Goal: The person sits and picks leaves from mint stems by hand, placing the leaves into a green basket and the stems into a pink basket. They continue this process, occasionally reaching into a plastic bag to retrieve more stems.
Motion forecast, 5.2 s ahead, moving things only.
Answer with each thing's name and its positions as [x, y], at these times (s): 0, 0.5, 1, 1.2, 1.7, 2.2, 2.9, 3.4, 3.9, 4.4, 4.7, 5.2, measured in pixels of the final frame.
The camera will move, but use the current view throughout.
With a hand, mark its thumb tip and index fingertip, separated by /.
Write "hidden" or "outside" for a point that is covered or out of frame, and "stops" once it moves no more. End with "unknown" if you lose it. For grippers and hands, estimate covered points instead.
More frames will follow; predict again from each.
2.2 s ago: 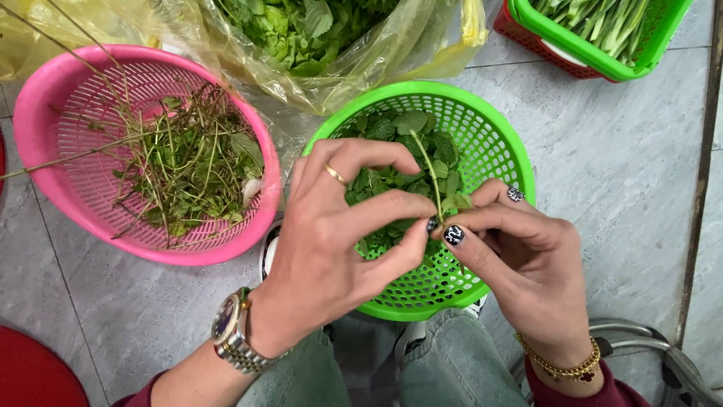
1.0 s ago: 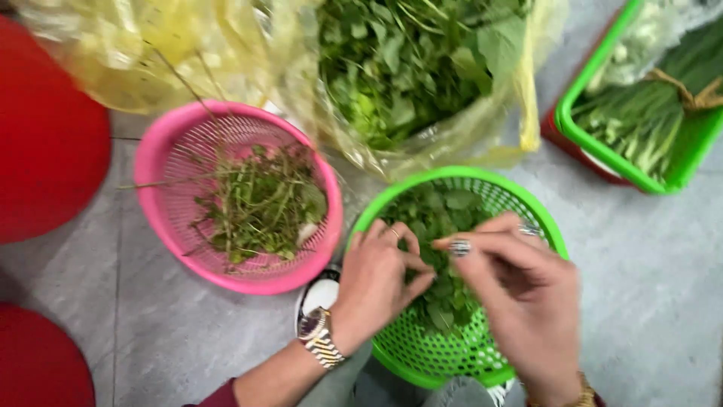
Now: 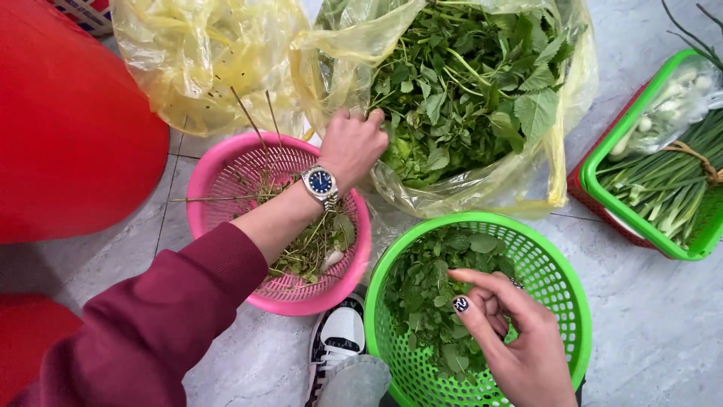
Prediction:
short light-green mint sprig: hidden [417, 163] [463, 248] [476, 261] [495, 291] [499, 304] [509, 312] [505, 311] [507, 325] [504, 329] [511, 328] [515, 326]
left hand: [383, 154]/[365, 146] [428, 169]/[421, 158] [461, 273]/[459, 272] [471, 287]/[467, 283] [465, 256]/[496, 273] [489, 289]/[486, 282] [498, 322]/[493, 300] [491, 317]/[497, 307] [501, 317]/[505, 300] [488, 302]/[494, 297] [490, 351]/[496, 335] [493, 330]/[502, 320]
right hand: [459, 308]/[452, 275] [470, 293]/[464, 263] [471, 291]/[473, 275] [472, 296]/[477, 289] [487, 331]/[492, 320] [503, 334]/[505, 325] [512, 337]/[517, 333] [509, 339]/[512, 334] [510, 341]/[509, 334] [507, 339]/[508, 335] [519, 327]/[521, 322] [518, 345]/[525, 296]

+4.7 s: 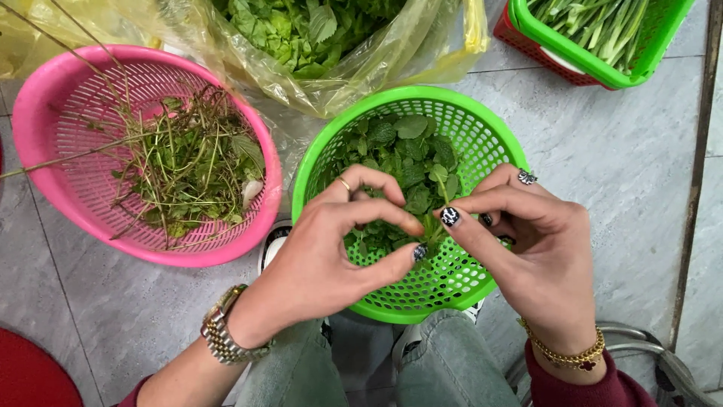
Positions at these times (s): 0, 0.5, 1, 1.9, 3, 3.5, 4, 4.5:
short light-green mint sprig: [435, 222] [434, 221] [431, 236] [419, 215] hidden hidden hidden hidden
yellow plastic bag of greens: [319, 36] [319, 36] [319, 36] [319, 36] [319, 36] outside outside outside
left hand: [414, 255]/[420, 234] [410, 232]/[417, 219] [403, 222]/[406, 213] [407, 220]/[411, 209] [315, 281]/[320, 266] [243, 61]/[232, 30] [221, 89]/[213, 73] [217, 70]/[216, 55]
right hand: [445, 218]/[446, 211] [445, 238]/[447, 180] [429, 239]/[433, 228] [423, 234]/[425, 229] [237, 168]/[170, 136] [308, 71]/[303, 58] [287, 33]/[286, 14] [289, 21]/[283, 13]

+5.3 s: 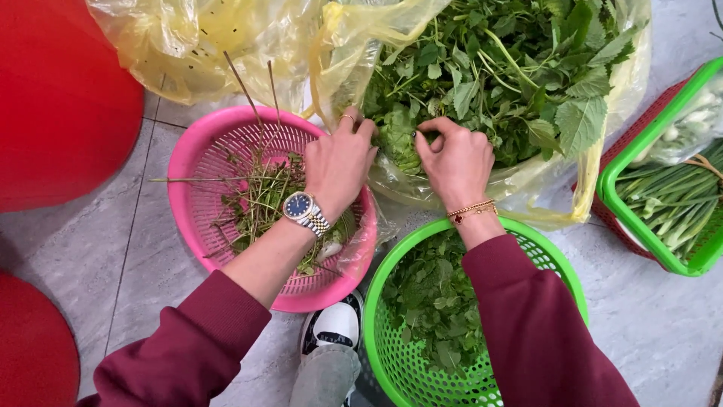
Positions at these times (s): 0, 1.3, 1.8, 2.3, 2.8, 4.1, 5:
yellow plastic bag of greens: [483, 85] [481, 102] [481, 102] [481, 102] [483, 107] [485, 106] [480, 110]
left hand: [374, 151]/[371, 138] [258, 219]/[266, 195] [322, 213]/[334, 199] [357, 213]/[355, 197] [388, 157]/[384, 146] [352, 184]/[367, 184] [344, 209]/[360, 203]
right hand: [418, 139]/[419, 132] [422, 160]/[416, 151] [414, 163]/[413, 156] [469, 218]/[460, 211] [454, 240]/[458, 242] [364, 230]/[366, 225] [412, 168]/[409, 163]

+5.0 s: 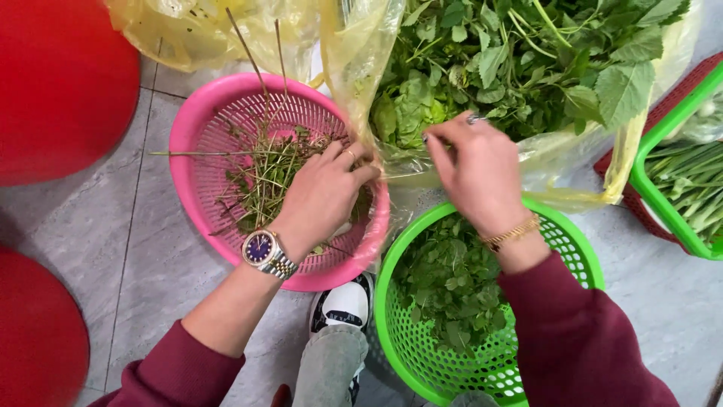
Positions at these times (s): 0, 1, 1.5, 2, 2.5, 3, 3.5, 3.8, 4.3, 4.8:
small mint sprig with broad leaf: hidden hidden hidden hidden hidden [410, 92] [448, 183] [444, 185] [424, 194] [401, 203]
yellow plastic bag of greens: [508, 77] [513, 70] [512, 70] [510, 63] [512, 63] [513, 53] [501, 106] stops
left hand: [355, 186]/[371, 179] [347, 202]/[365, 186] [341, 207]/[360, 184] [324, 180]/[351, 166] [325, 181]/[348, 168] [334, 180]/[357, 161] [446, 207]/[446, 166] [424, 197]/[429, 176] [413, 205]/[421, 177] [382, 207]/[400, 197]
right hand: [429, 142]/[425, 137] [415, 147]/[414, 143] [404, 153]/[404, 149] [354, 214]/[349, 205] [368, 117]/[372, 97] [402, 109]/[406, 91] [468, 189]/[452, 178] [478, 187]/[453, 180] [447, 236]/[429, 232] [437, 246]/[421, 243]

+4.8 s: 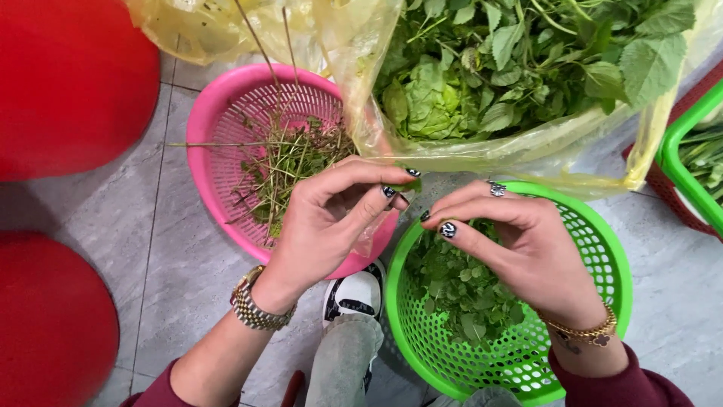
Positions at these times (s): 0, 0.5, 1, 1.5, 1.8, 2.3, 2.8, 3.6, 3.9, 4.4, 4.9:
small mint sprig with broad leaf: [407, 185] [363, 186] [381, 211] [370, 203] [306, 169] hidden hidden hidden hidden hidden hidden
left hand: [387, 189]/[406, 179] [366, 207]/[358, 194] [382, 239]/[377, 214] [371, 219]/[374, 187] [309, 197]/[306, 150] [446, 246]/[455, 229] [465, 249]/[470, 239] [475, 259]/[477, 251] [484, 288]/[484, 274] [462, 275]/[459, 268] [268, 238]/[262, 237]
right hand: [444, 230]/[428, 227] [435, 225]/[422, 216] [404, 244]/[393, 192] [426, 246]/[422, 201] [461, 243]/[458, 207] [484, 264]/[479, 222] [490, 277]/[482, 234] [497, 274]/[500, 246] [515, 277]/[549, 272] [539, 254]/[566, 251] [310, 255]/[305, 241]

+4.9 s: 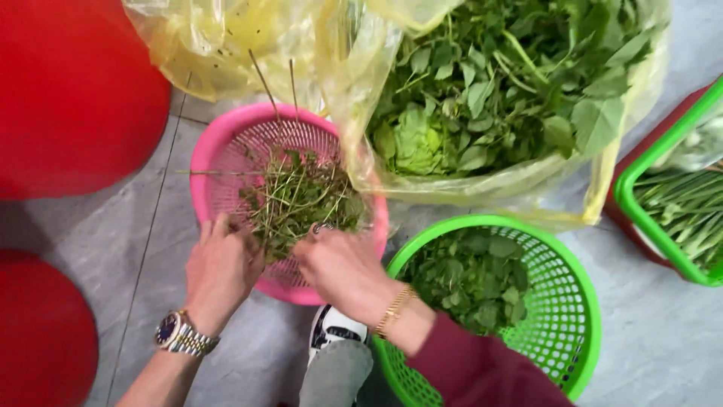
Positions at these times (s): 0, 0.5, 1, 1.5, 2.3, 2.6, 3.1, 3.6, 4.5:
long leafy mint stem: hidden hidden hidden hidden [469, 141] [477, 136] [474, 148] [475, 139] [452, 138]
left hand: [260, 260]/[254, 260] [346, 187]/[363, 163] [397, 104]/[391, 104] [395, 110]/[395, 116] [424, 250]/[428, 243] [436, 255]/[437, 244] [442, 265]/[439, 256] [436, 266]/[433, 255] [383, 246]/[382, 244]
right hand: [302, 274]/[297, 261] [406, 205]/[406, 176] [432, 229]/[432, 207] [445, 225]/[444, 202] [453, 256]/[440, 237] [453, 256]/[449, 234] [454, 259]/[451, 241] [456, 262]/[452, 243] [419, 233]/[416, 226]

